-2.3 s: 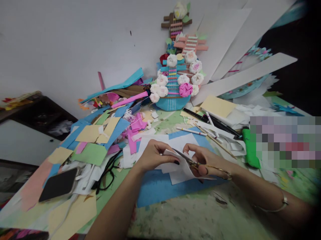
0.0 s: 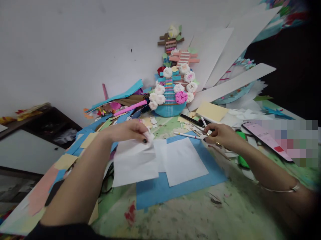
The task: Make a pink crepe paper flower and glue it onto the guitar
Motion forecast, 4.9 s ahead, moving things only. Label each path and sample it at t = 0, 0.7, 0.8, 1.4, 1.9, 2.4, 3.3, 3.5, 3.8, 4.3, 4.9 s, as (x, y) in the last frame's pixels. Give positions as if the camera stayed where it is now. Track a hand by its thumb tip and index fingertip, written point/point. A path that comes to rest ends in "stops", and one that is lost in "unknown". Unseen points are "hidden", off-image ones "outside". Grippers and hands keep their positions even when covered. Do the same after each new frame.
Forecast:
gold-handled scissors: (211, 135) (214, 125) (211, 128) (196, 146) (210, 169) (212, 173) (213, 172) (211, 169) (211, 170) (213, 170) (215, 171)
white crepe paper sheet: (135, 162) (153, 159) (152, 155) stops
narrow white crepe paper strip: (203, 138) (214, 150) (214, 149) (211, 147) (208, 145) stops
left hand: (147, 141)/(147, 144) (167, 137)/(169, 135) (177, 148)/(177, 146) (178, 185)/(182, 184) (173, 189)/(179, 180) (170, 179)/(174, 179) (169, 174)/(172, 175) (173, 182)/(174, 177) (171, 179)/(173, 181) (170, 174)/(170, 178) (171, 174)/(169, 178)
right hand: (207, 139)/(205, 136) (211, 129)/(215, 125) (207, 131)/(212, 127) (200, 155)/(195, 147) (214, 171)/(205, 166) (210, 176)/(206, 169) (214, 173)/(211, 172) (210, 173)/(212, 170) (210, 174)/(211, 170) unknown

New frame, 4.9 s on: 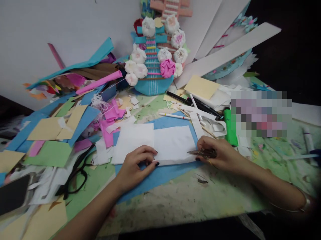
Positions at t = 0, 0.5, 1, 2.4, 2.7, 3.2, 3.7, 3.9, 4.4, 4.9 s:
gold-handled scissors: (203, 153) (200, 151) (198, 153) (197, 152) (197, 153) (197, 152) (197, 152) (197, 153) (198, 152) (199, 150)
left hand: (156, 161)/(154, 166) (159, 160)/(155, 165) (158, 161)/(155, 165) (158, 162)/(159, 164) (161, 174)/(168, 167) (189, 191)/(170, 164) (206, 210)/(176, 163) (206, 212)/(177, 163) (207, 205)/(180, 164) (209, 208)/(185, 162)

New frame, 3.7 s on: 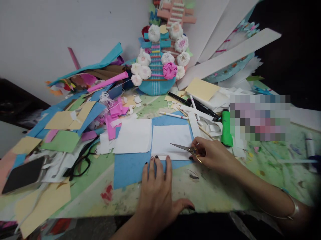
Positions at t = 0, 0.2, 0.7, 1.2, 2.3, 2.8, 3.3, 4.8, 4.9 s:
gold-handled scissors: (191, 149) (191, 150) (192, 149) (194, 147) (202, 145) (201, 149) (190, 169) (195, 170) (195, 170)
left hand: (194, 203)/(170, 157) (194, 205)/(171, 157) (196, 199)/(174, 159) (197, 202)/(179, 157) (204, 205)/(187, 157) (204, 203)/(191, 156) (186, 209)/(177, 164) (166, 197)/(163, 164) (164, 197)/(161, 165)
right hand: (195, 156)/(193, 152) (195, 155)/(193, 151) (194, 156)/(193, 151) (196, 153)/(194, 150) (195, 150)/(201, 147) (196, 155)/(199, 152) (195, 170)/(185, 166) (197, 170)/(192, 158) (198, 170)/(194, 158)

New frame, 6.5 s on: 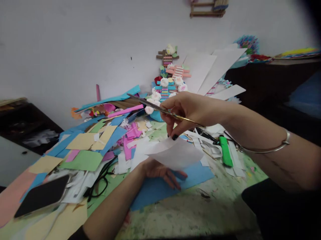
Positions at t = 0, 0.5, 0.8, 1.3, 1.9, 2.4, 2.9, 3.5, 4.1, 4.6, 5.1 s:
gold-handled scissors: (168, 113) (181, 121) (177, 128) (165, 128) (188, 137) (189, 142) (186, 155) (186, 149) (188, 144) (182, 158) (184, 158)
white crepe paper sheet: (177, 153) (177, 166) (178, 158) (168, 154) (166, 141) (173, 154) (176, 171) (169, 162) (159, 159) stops
right hand: (170, 138)/(173, 124) (182, 137)/(183, 130) (187, 129)/(184, 132) (175, 129)/(169, 129) (178, 139)/(185, 141) (178, 153)/(185, 149) (178, 170)/(175, 163) (177, 157)/(179, 158) (186, 147)/(181, 158) (187, 159)/(173, 175) (190, 158)/(174, 175)

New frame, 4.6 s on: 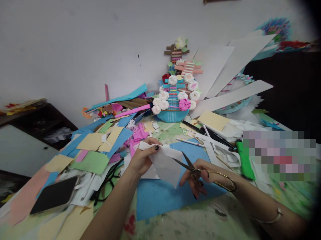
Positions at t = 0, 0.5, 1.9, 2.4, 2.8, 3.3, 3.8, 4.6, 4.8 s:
white crepe paper sheet: (167, 164) (168, 167) (168, 168) (170, 170) (171, 168) stops
left hand: (159, 146)/(156, 146) (167, 155)/(161, 151) (172, 164)/(167, 154) (172, 163)/(169, 152) (171, 159)/(167, 150) (173, 164)/(171, 154) (169, 163)/(169, 151) (167, 163)/(167, 159) (168, 164)/(167, 160)
right hand: (202, 174)/(183, 189) (206, 174)/(184, 189) (202, 175)/(189, 184) (199, 178)/(189, 177) (201, 177)/(192, 174) (198, 179)/(193, 176) (200, 178)/(194, 171) (203, 180)/(195, 174) (202, 179)/(194, 176)

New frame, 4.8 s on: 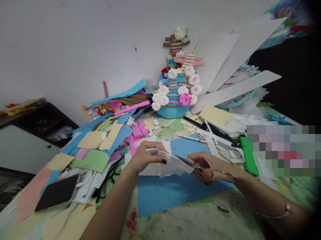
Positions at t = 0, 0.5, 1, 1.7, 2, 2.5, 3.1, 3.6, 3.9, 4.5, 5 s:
white crepe paper sheet: (173, 165) (173, 166) (173, 165) (173, 166) (173, 166) (173, 167) (175, 172) (176, 173) (176, 174) stops
left hand: (168, 161)/(167, 157) (171, 163)/(170, 159) (170, 159)/(171, 159) (170, 163)/(170, 162) (170, 164)/(170, 163) (170, 164)/(168, 156) (173, 166)/(173, 162) (175, 171)/(173, 165) (176, 170)/(173, 166) (172, 164)/(170, 161) (171, 164)/(173, 161)
right hand: (204, 177)/(196, 173) (201, 179)/(192, 174) (203, 180)/(192, 173) (199, 178)/(189, 173) (200, 179)/(192, 174) (204, 184)/(192, 176) (199, 184)/(192, 175) (192, 192)/(192, 176) (191, 191)/(193, 177) (194, 190)/(195, 173) (199, 183)/(194, 174)

